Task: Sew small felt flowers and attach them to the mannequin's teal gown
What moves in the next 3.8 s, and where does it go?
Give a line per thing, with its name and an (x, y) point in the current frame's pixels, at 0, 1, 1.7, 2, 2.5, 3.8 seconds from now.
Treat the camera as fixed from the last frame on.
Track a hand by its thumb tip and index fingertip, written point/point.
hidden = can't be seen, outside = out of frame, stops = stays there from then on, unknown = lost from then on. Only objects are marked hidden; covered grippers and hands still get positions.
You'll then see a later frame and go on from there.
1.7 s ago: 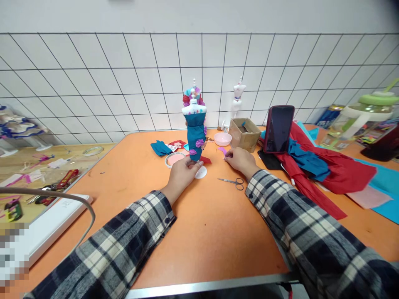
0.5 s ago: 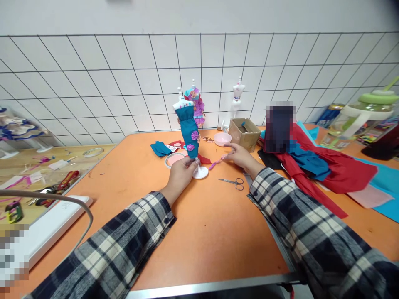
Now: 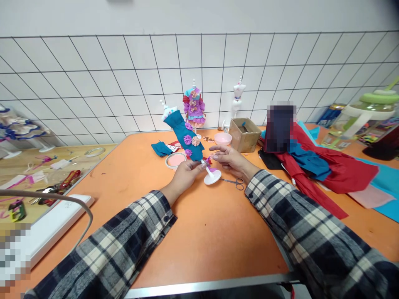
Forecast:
small mannequin in teal gown: (186, 137) (198, 133) (202, 136) (194, 135) (191, 136) (197, 144)
purple plastic tool: (213, 169) hidden hidden hidden hidden (214, 159)
left hand: (208, 164)/(210, 165) (205, 164)/(201, 171) (206, 166)/(206, 170) (203, 164)/(204, 165) (200, 162)/(201, 166) (198, 164)/(198, 163)
right hand: (213, 158)/(211, 151) (203, 151)/(213, 149) (204, 155)/(208, 156) (206, 155)/(203, 154) (213, 156)/(207, 152) (221, 160)/(219, 162)

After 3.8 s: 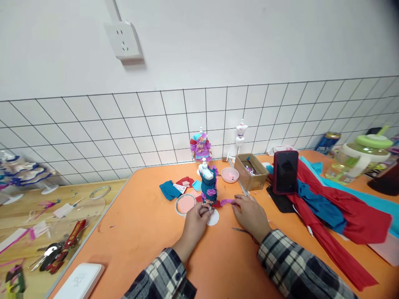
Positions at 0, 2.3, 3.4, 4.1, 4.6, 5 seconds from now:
small mannequin in teal gown: (209, 188) (214, 183) (216, 184) stops
left hand: (213, 211)/(211, 208) (215, 205)/(214, 209) (216, 205)/(217, 210) (219, 209)/(219, 215) (219, 210)/(220, 214) (218, 209)/(220, 211)
right hand: (235, 205)/(232, 204) (232, 185)/(230, 177) (227, 177)/(226, 178) (228, 180)/(224, 181) (229, 180)/(224, 178) (228, 179)/(228, 174)

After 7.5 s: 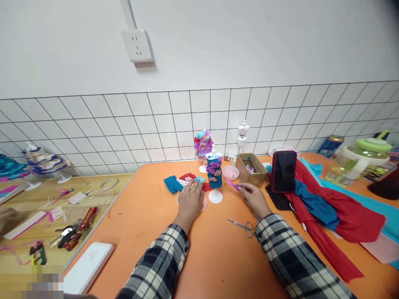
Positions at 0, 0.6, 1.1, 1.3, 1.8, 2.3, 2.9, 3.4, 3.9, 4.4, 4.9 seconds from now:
purple plastic tool: (233, 184) (249, 168) hidden hidden hidden hidden hidden hidden hidden hidden hidden
small metal scissors: (242, 227) (242, 227) hidden hidden hidden hidden hidden (239, 225) (234, 225) (225, 220) (218, 232)
small red fabric piece: (205, 187) (198, 184) (220, 229) (221, 225) (221, 229) (223, 229) (214, 224) (202, 208) (197, 201) (199, 201) (200, 203)
left hand: (202, 192)/(203, 183) (195, 187)/(198, 185) (214, 222)/(218, 216) (212, 218)/(213, 214) (216, 226)/(213, 223) (215, 222)/(224, 228) (215, 222)/(212, 211) (204, 214)/(200, 201) (196, 205)/(197, 204) (203, 211)/(198, 204) (206, 213)/(202, 204)
right hand: (238, 188)/(236, 187) (250, 169)/(249, 168) (222, 218)/(214, 212) (221, 216)/(223, 220) (224, 221)/(219, 199) (222, 210)/(220, 211) (217, 220)/(216, 208) (249, 225)/(243, 227) (243, 228)/(239, 229) (232, 226)/(228, 224) (218, 243)/(218, 241)

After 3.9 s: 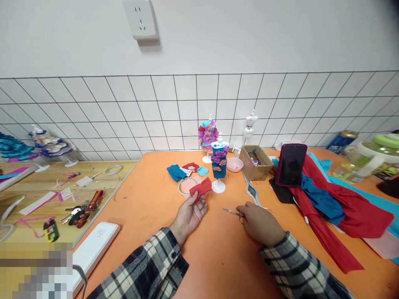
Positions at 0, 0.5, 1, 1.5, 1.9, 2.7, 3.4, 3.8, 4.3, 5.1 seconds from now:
small metal scissors: (236, 213) (227, 209) (220, 219) (221, 217) stops
small red fabric piece: (201, 189) (203, 189) (204, 190) (212, 195) (209, 195) (213, 197) stops
left hand: (198, 192)/(200, 192) (206, 199)/(201, 192) (209, 201)/(204, 192) (217, 208)/(211, 191) (217, 207)/(210, 190) (219, 211)/(214, 193) (215, 206)/(212, 192) (217, 207)/(211, 191) (218, 208)/(212, 192) (214, 205)/(209, 193)
right hand: (244, 217)/(240, 217) (233, 214)/(229, 213) (219, 229)/(219, 227) (218, 226)/(220, 228) (218, 231)/(219, 229) (218, 226)/(220, 228) (218, 229)/(221, 229) (218, 226)/(220, 229) (216, 225)/(218, 227) (216, 223)/(219, 226)

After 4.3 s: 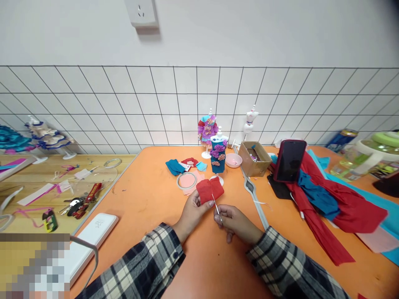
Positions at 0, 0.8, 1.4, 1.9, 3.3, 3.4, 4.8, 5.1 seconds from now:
small red fabric piece: (210, 190) (210, 193) (210, 192) (211, 194) (212, 197) stops

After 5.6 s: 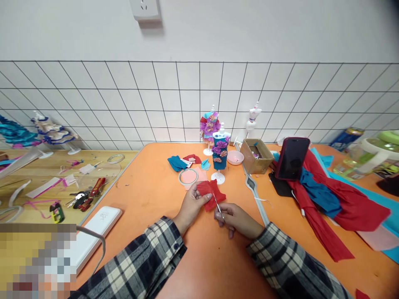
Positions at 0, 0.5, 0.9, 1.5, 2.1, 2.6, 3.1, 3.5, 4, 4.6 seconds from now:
small red fabric piece: (211, 194) (212, 193) (211, 194) (212, 196) (211, 198) (210, 199) (210, 199) stops
left hand: (212, 195)/(207, 184) (214, 197)/(209, 185) (214, 196)/(209, 187) (214, 196)/(216, 193) (214, 197)/(215, 194) (215, 199)/(214, 201) stops

